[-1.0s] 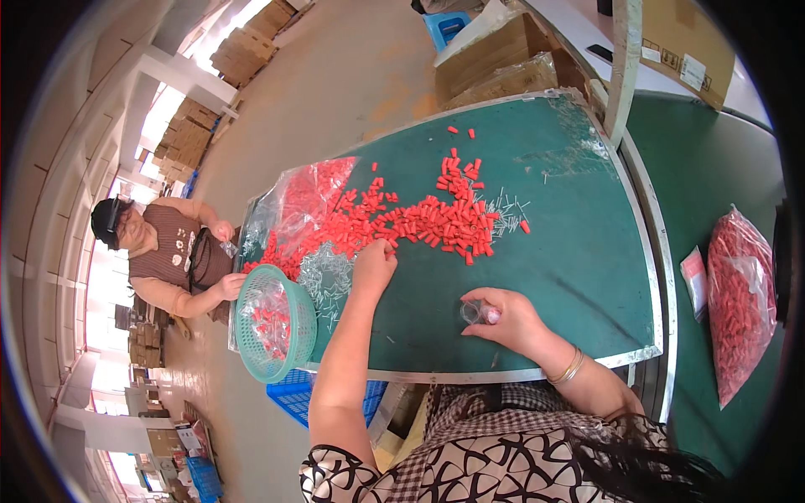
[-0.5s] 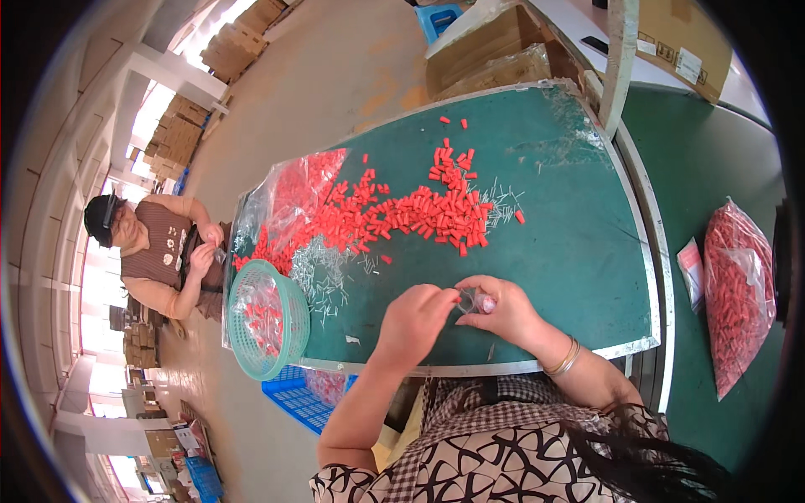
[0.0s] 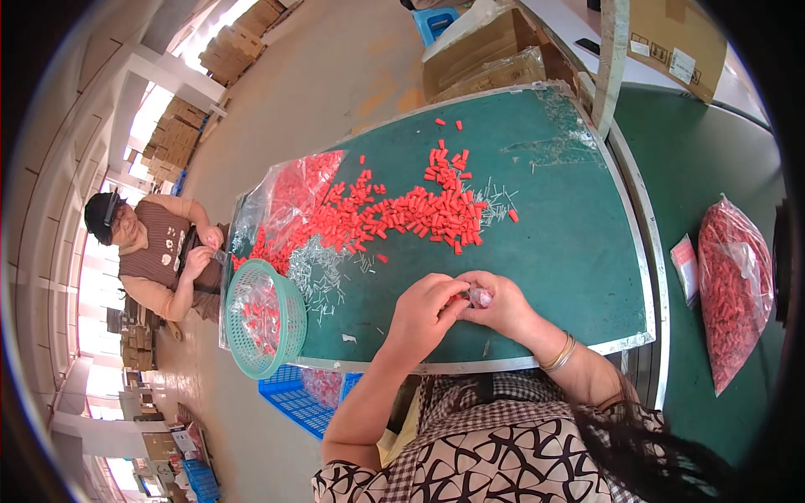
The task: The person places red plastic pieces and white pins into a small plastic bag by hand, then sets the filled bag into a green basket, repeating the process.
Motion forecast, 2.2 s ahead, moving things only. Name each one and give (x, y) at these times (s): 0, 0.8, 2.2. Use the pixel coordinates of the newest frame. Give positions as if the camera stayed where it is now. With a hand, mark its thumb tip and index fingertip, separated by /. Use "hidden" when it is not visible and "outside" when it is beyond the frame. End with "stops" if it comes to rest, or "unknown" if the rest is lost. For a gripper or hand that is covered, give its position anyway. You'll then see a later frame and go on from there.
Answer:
small clear plastic bag: (475, 297) (521, 279) (484, 292)
small bunch of red plastic pieces: (472, 294) (509, 293) (474, 303)
left hand: (460, 300)/(461, 287) (367, 299)/(368, 295) (368, 267)/(365, 265)
right hand: (458, 315)/(459, 284) (546, 270)/(514, 257) (489, 297)/(471, 280)

